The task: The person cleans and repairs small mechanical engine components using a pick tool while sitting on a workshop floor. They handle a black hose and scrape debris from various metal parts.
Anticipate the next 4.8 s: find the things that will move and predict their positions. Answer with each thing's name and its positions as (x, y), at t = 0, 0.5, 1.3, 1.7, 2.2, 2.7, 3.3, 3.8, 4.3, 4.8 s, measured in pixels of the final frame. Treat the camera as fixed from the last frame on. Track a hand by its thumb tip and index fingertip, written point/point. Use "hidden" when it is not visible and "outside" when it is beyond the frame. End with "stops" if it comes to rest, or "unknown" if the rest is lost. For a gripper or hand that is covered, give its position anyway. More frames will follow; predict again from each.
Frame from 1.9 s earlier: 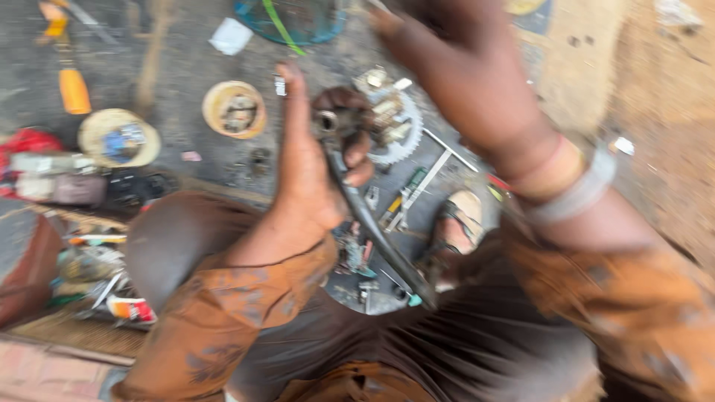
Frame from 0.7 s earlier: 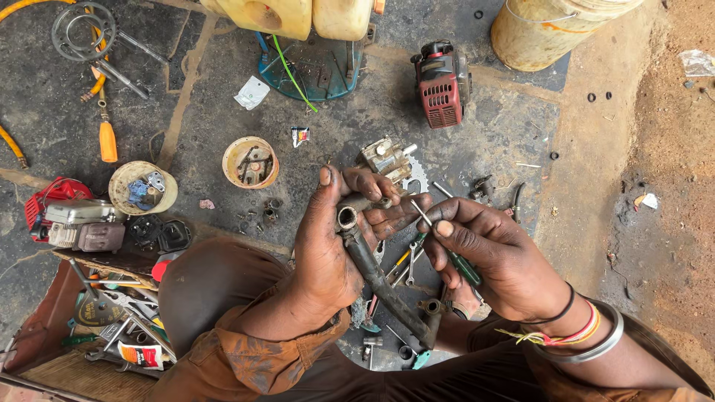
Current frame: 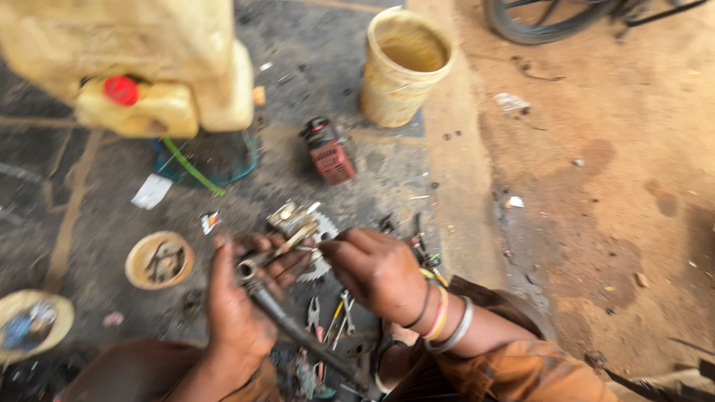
black hose with metal end fittings: (290, 327) (303, 317) (318, 340) (296, 344) (301, 326) (309, 325) (309, 330) (312, 333) (299, 335) (294, 318)
small green-handled pick tool: (311, 249) (343, 246) (393, 240) (364, 252) (301, 283) (279, 270) (280, 274) (275, 274) (280, 285) (302, 284)
left hand: (219, 236)/(262, 249) (245, 219)/(284, 235) (237, 238)/(281, 248) (200, 249)/(250, 253) (205, 249)/(257, 252) (216, 248)/(268, 254) (218, 246)/(272, 257) (227, 240)/(276, 258) (238, 241)/(289, 275) (226, 238)/(284, 259)
right hand: (334, 263)/(325, 246) (333, 268)/(337, 240) (380, 261)/(371, 245) (355, 281)/(342, 236) (333, 302)/(320, 270) (303, 295)/(287, 267) (309, 303)/(292, 275) (304, 304)/(289, 277) (325, 313)/(299, 293) (335, 312)/(316, 286)

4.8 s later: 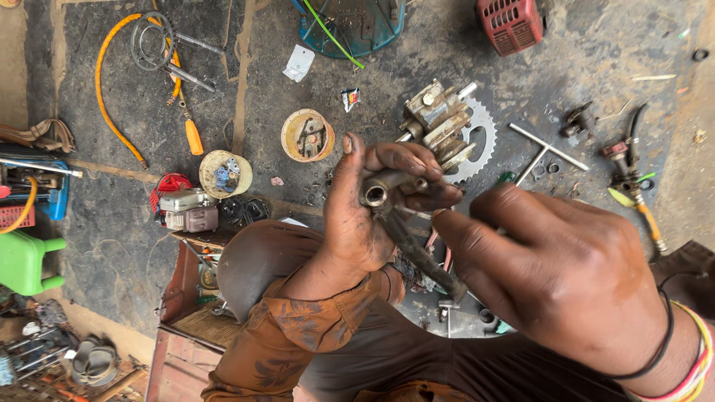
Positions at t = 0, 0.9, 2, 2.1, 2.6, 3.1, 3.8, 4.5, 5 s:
black hose with metal end fittings: (411, 248) (403, 247) (404, 228) (407, 230) (414, 236) (396, 210) (397, 213) stops
small green-handled pick tool: (426, 216) (519, 182) (443, 232) (448, 230) (431, 222) (420, 232) (423, 233) (419, 238) (415, 240)
left hand: (344, 136)/(410, 174) (333, 128)/(390, 145) (355, 174)/(403, 168) (356, 181)/(406, 175) (358, 188)/(422, 188) (350, 213)/(419, 194) (352, 213)/(418, 190) (342, 221)/(417, 200) (345, 221)/(416, 197)
right hand: (464, 260)/(444, 224) (496, 248)/(468, 175) (457, 254)/(442, 242) (459, 255)/(446, 236) (484, 276)/(448, 223) (488, 290)/(435, 233) (484, 290)/(442, 240) (472, 291)/(433, 250) (465, 285)/(430, 250)

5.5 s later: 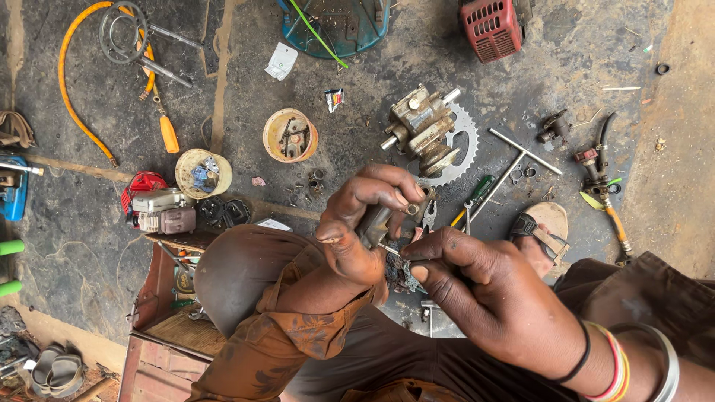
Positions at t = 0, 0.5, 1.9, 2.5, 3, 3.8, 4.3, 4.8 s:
black hose with metal end fittings: (377, 223) (387, 214) (390, 248) (388, 252) (377, 250) (388, 212) (397, 203) (411, 216)
small green-handled pick tool: (398, 254) (417, 241) (428, 193) (435, 201) (462, 221) (424, 235) (458, 241) (431, 219)
left hand: (321, 231)/(398, 202) (344, 229)/(394, 199) (300, 142)/(359, 149) (297, 148)/(356, 156) (284, 150)/(346, 154) (350, 201)/(410, 192) (365, 182)/(413, 181) (399, 177)/(422, 181)
right hand: (419, 277)/(411, 261) (436, 241)/(424, 245) (469, 236)/(436, 203) (475, 232)/(443, 214) (484, 245)/(474, 228) (457, 277)/(439, 243) (473, 281)/(433, 230) (460, 262)/(446, 229)

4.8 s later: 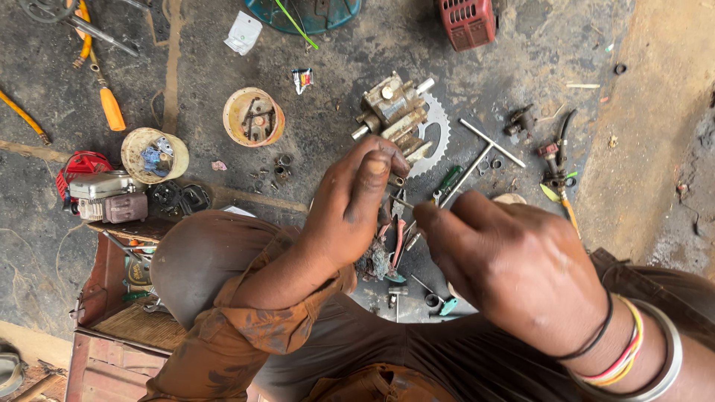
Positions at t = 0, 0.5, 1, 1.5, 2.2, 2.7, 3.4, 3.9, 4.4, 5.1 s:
black hose with metal end fittings: (387, 203) (388, 205) (395, 204) (396, 208) (398, 217) hidden hidden (409, 207) (404, 210) (398, 206)
small green-handled pick tool: (408, 205) (412, 201) (414, 205) (416, 200) (412, 202) hidden hidden (459, 205) (419, 221) (409, 221)
left hand: (375, 162)/(397, 166) (382, 154)/(404, 175) (394, 155)/(409, 180) (401, 148)/(414, 179) (413, 152)/(416, 182) (418, 157)/(410, 190) (413, 163)/(404, 197) (412, 171)/(416, 196) (395, 164)/(416, 200) (386, 170)/(415, 208)
right hand: (438, 249)/(423, 216) (444, 247)/(432, 216) (448, 247)/(437, 218) (457, 240)/(442, 217) (464, 245)/(451, 219) (457, 217)/(420, 201) (435, 226)/(422, 204) (436, 226)/(429, 208) (432, 226)/(428, 211) (427, 232)/(440, 205)

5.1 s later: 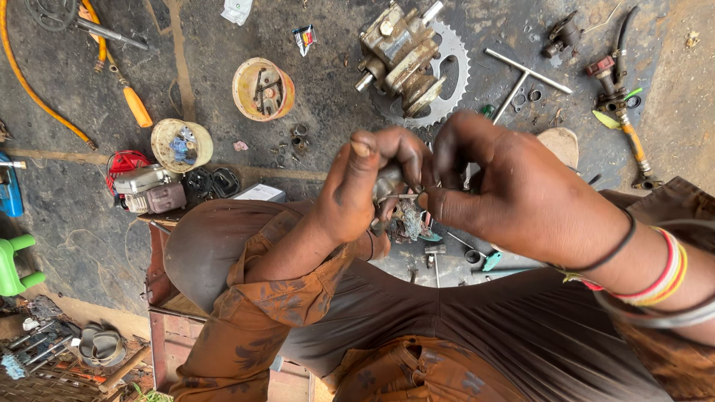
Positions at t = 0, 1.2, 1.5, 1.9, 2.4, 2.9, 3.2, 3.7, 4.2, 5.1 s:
black hose with metal end fittings: (389, 183) (382, 204) (384, 207) (384, 203) (387, 190) (379, 198) (376, 207) (382, 206) (374, 194) (445, 323)
small green-handled pick tool: (411, 197) (411, 225) (435, 230) (404, 218) (402, 208) (429, 223) (427, 240) (413, 224) (393, 211) (382, 217)
left hand: (358, 147)/(417, 181) (340, 175)/(407, 208) (345, 180)/(414, 219) (330, 161)/(408, 218) (308, 141)/(408, 162) (280, 166)/(388, 182) (278, 189)/(390, 190) (293, 205)/(402, 191) (285, 154)/(383, 178) (320, 156)/(401, 186)
right hand: (432, 206)/(445, 174) (478, 271)/(439, 236) (461, 268)/(450, 247) (437, 261)/(438, 238) (428, 246)/(428, 229) (436, 271)/(424, 246) (460, 290)/(390, 229) (449, 281)/(427, 252) (415, 246)/(427, 223) (439, 266)/(428, 239)

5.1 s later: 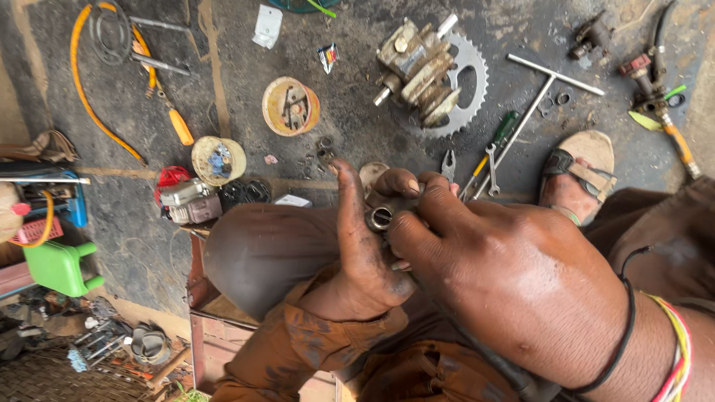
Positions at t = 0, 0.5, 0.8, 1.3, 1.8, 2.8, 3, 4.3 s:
black hose with metal end fittings: (452, 326) (395, 279) (384, 298) (377, 302) (372, 293) (386, 280) (392, 280) (392, 286)
small green-handled pick tool: (385, 220) (407, 282) (431, 339) (404, 338) (395, 320) (393, 302) (397, 301) (445, 361)
left hand: (331, 165)/(407, 190) (334, 217)/(404, 260) (299, 264)/(398, 306) (286, 278)/(394, 310) (294, 259)/(383, 286) (336, 229)/(404, 271) (341, 229)/(412, 272) (340, 223)/(402, 283)
right hand: (443, 267)/(429, 241) (444, 330)/(434, 307) (447, 385)/(422, 345) (437, 389)/(416, 353) (434, 374)/(411, 341) (430, 329)/(427, 326) (439, 343)/(432, 332) (471, 394)/(471, 352)

